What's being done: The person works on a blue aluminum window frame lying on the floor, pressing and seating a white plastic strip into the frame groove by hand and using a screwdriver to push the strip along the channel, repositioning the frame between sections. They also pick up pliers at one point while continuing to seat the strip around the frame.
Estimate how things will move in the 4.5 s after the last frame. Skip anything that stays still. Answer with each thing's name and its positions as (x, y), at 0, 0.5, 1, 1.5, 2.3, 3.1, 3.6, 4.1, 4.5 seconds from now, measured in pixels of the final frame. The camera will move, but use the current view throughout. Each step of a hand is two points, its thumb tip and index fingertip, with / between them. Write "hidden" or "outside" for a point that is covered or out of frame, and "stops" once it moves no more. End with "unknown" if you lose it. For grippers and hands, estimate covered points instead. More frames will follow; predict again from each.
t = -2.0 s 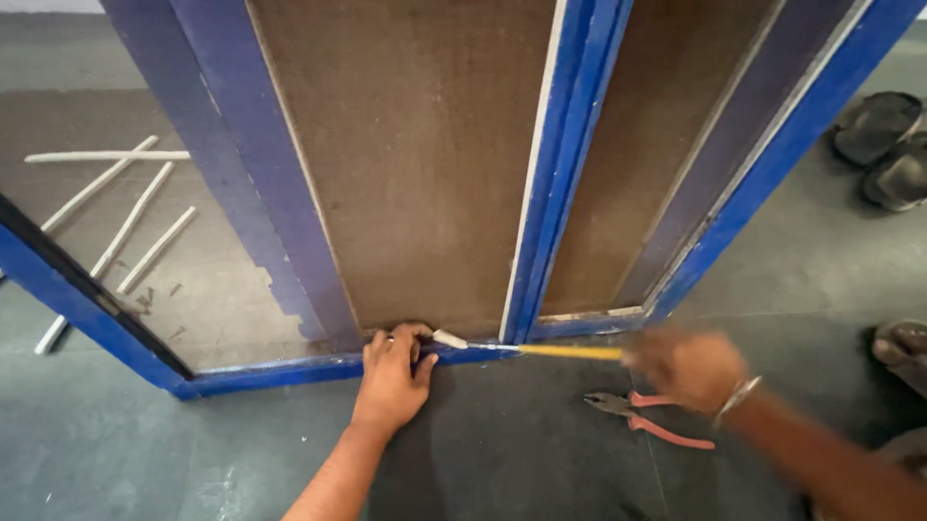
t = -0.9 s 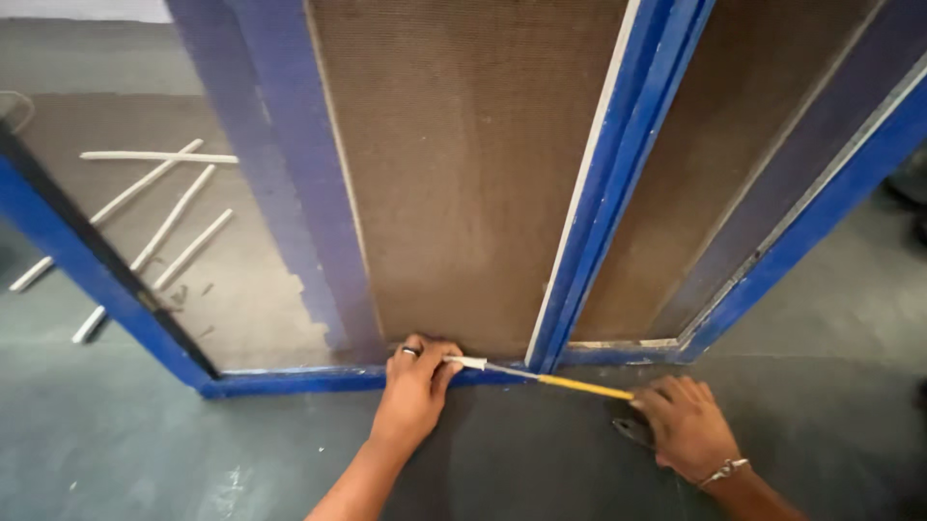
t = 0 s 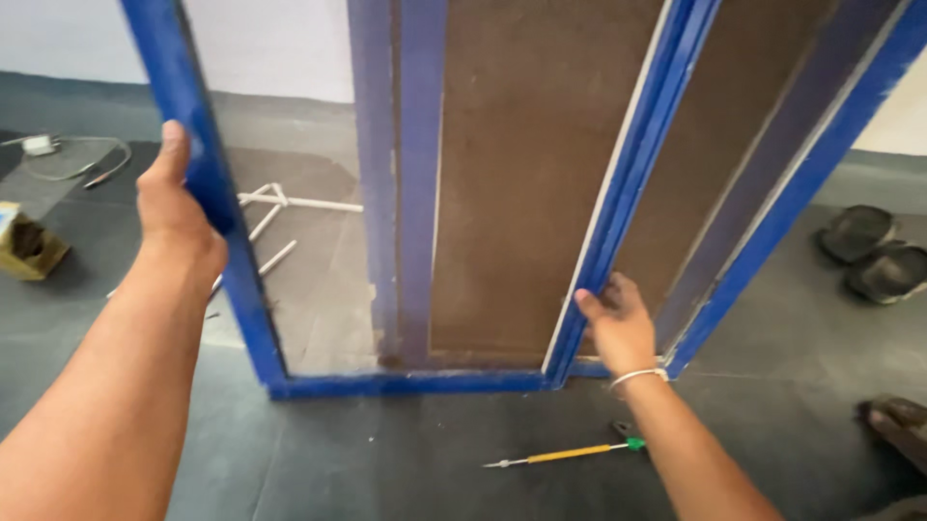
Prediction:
blue window frame with mesh: (427, 159) (387, 107) (411, 85) (401, 236) (395, 239) (404, 241) stops
yellow screwdriver with green handle: (572, 453) (572, 453) (572, 453) (572, 453) (572, 453) (494, 380) (496, 340) (504, 338) (531, 343)
pliers with red handles: (629, 434) (629, 434) (629, 434) (629, 434) hidden (653, 458) (627, 419) (623, 415) (654, 372)
long white plastic strip: (640, 87) (700, 58) (679, 262) (340, 383) (356, 370) stops
short white plastic strip piece: (378, 270) (319, 195) stops
left hand: (171, 124)/(210, 131) (88, 86)/(133, 96) outside (119, 27)/outside (468, 413)/(465, 368) (490, 396)/(491, 375) (496, 285)/(476, 316) (517, 294)/(502, 320) (569, 329)/(543, 342)
right hand: (581, 294)/(607, 276) (773, 145)/(765, 141) outside/(818, 154) (559, 377)/(553, 375) (621, 430)/(630, 390) (643, 453)/(628, 435) (634, 424)/(617, 400) (631, 419)/(615, 398) (648, 401)/(639, 370)

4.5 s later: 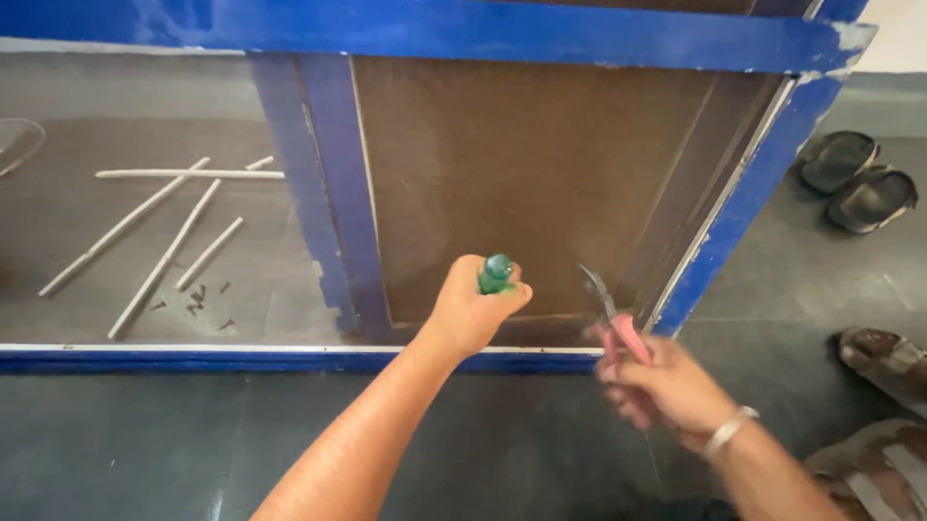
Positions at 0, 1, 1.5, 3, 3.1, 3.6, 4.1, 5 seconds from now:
yellow screwdriver with green handle: (487, 307) (497, 291) (496, 291) (505, 315) (520, 339) (534, 422) (568, 357) (558, 391)
pliers with red handles: (620, 326) (641, 163) (598, 407) (585, 418) stops
left hand: (527, 289)/(499, 305) (529, 267)/(510, 282) (446, 345)/(435, 374) (434, 330)/(430, 257) (432, 330)/(425, 255) (431, 334)/(423, 254) (439, 336)/(431, 259) (428, 357)/(388, 319)
right hand: (613, 356)/(605, 325) (604, 232)/(577, 202) (600, 425)/(613, 390) (525, 294)/(516, 280) (554, 347)/(537, 329) (590, 461)/(588, 438) (654, 383)/(613, 356) (636, 431)/(597, 389)

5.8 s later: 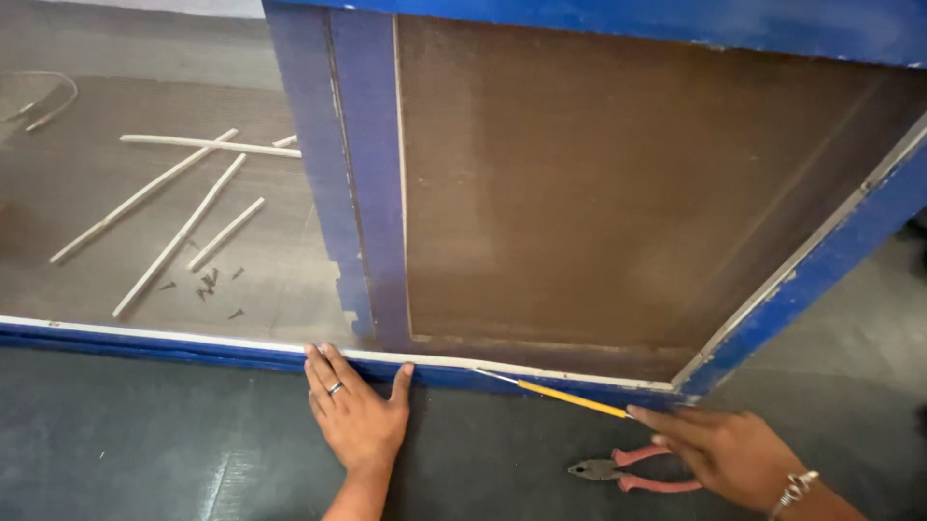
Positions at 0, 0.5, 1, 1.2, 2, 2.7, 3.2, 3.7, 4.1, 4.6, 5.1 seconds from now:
yellow screwdriver with green handle: (584, 402) (576, 393) (518, 402) (549, 412) (516, 379) (539, 431) (534, 414) (525, 393) (524, 394) (525, 386) (510, 393)
right hand: (674, 455)/(646, 413) (665, 439)/(627, 395) (594, 436)/(562, 402) (634, 473)/(594, 419) (584, 423)/(576, 412) (591, 468)/(578, 438) (591, 458)/(570, 425) (586, 425)/(554, 396) (566, 417)/(556, 393) (603, 424)/(573, 388) (559, 425)/(550, 402)

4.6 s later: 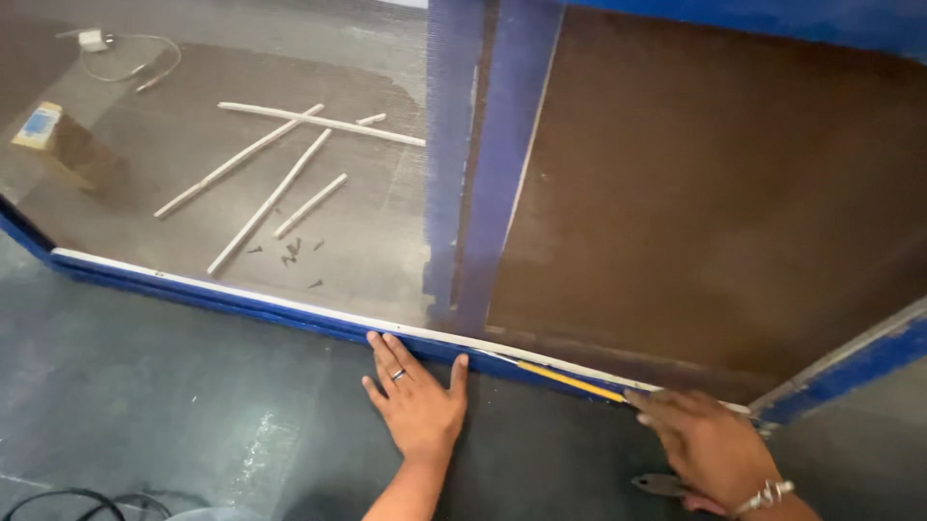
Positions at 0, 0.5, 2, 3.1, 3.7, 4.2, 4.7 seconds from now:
blue window frame with mesh: (463, 174) (463, 174) (428, 178) (481, 191) stops
yellow screwdriver with green handle: (582, 385) (565, 389) (574, 387) (618, 405) (615, 400) (593, 402) (563, 375)
long white plastic strip: (377, 324) (377, 324) (378, 311) (436, 326) stops
left hand: (462, 357)/(381, 338) (468, 361)/(386, 336) (333, 311)/(337, 308) (434, 339)/(435, 351) (439, 344)/(441, 351) stops
right hand: (662, 432)/(633, 393) (613, 427)/(606, 403) (636, 435)/(612, 385) (693, 478)/(666, 422) (693, 482)/(667, 421) (645, 425)/(620, 384) (617, 410)/(592, 374)

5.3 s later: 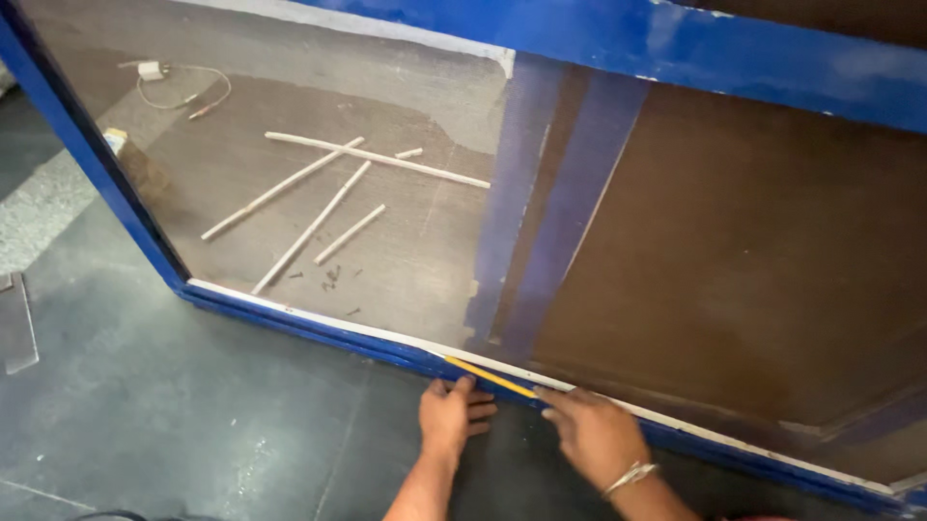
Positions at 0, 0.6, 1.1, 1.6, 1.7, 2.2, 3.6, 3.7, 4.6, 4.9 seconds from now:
yellow screwdriver with green handle: (504, 382) (427, 347) (448, 376) (431, 355) (394, 338) (280, 260) (857, 470) (866, 473) (861, 465) (868, 470)
long white plastic strip: (471, 357) (471, 357) (471, 357) (471, 357) (471, 357) (471, 357) (403, 338) stops
left hand: (468, 376)/(468, 383) (482, 365)/(487, 372) (514, 383)/(510, 394) (515, 377)/(513, 399) (517, 375)/(514, 395) (524, 373)/(519, 391) (392, 326)/(339, 327) (393, 330)/(347, 331) (384, 319)/(378, 323) (411, 318)/(379, 318)
right hand: (555, 424)/(543, 397) (459, 356)/(447, 343) (501, 416)/(484, 379) (478, 388)/(461, 362) (444, 366)/(428, 346) (336, 300)/(335, 290) (806, 471)/(797, 464) stops

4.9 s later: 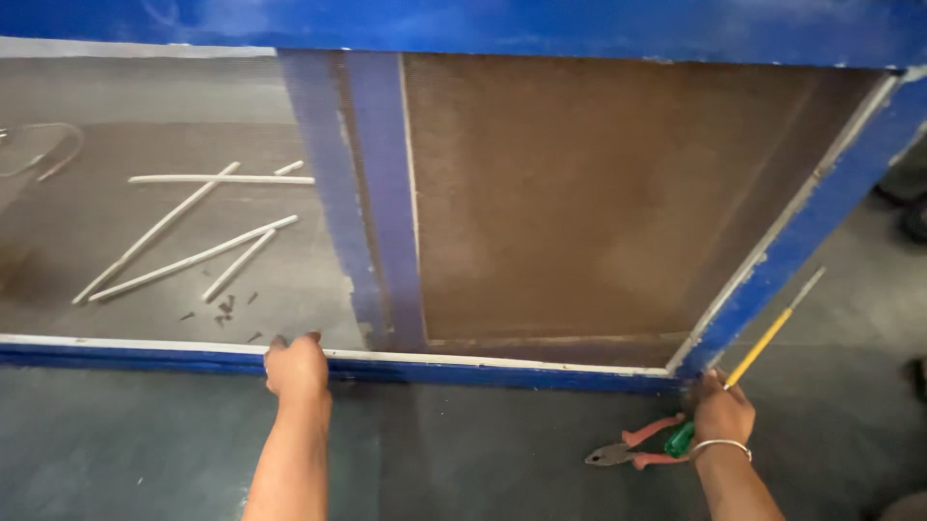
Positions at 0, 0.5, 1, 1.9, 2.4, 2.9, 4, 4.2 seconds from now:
blue window frame with mesh: (391, 210) (391, 210) (391, 210) (391, 210) (391, 210) (391, 210) (339, 213) (340, 210)
yellow screwdriver with green handle: (752, 356) (748, 357) (721, 352) (707, 343) (711, 342) (670, 389) (477, 347) (524, 325)
long white plastic strip: (304, 352) (287, 326) (395, 161) outside outside outside (252, 197) (252, 197)
left hand: (316, 330)/(287, 339) (243, 321)/(250, 306) (408, 161)/(402, 127) unknown
right hand: (710, 370)/(702, 365) (709, 374)/(699, 370) (688, 366)/(682, 363) (677, 343)/(661, 358) (681, 347)/(672, 348) (600, 364)/(587, 362) (593, 362)/(625, 337) (592, 361)/(620, 339)

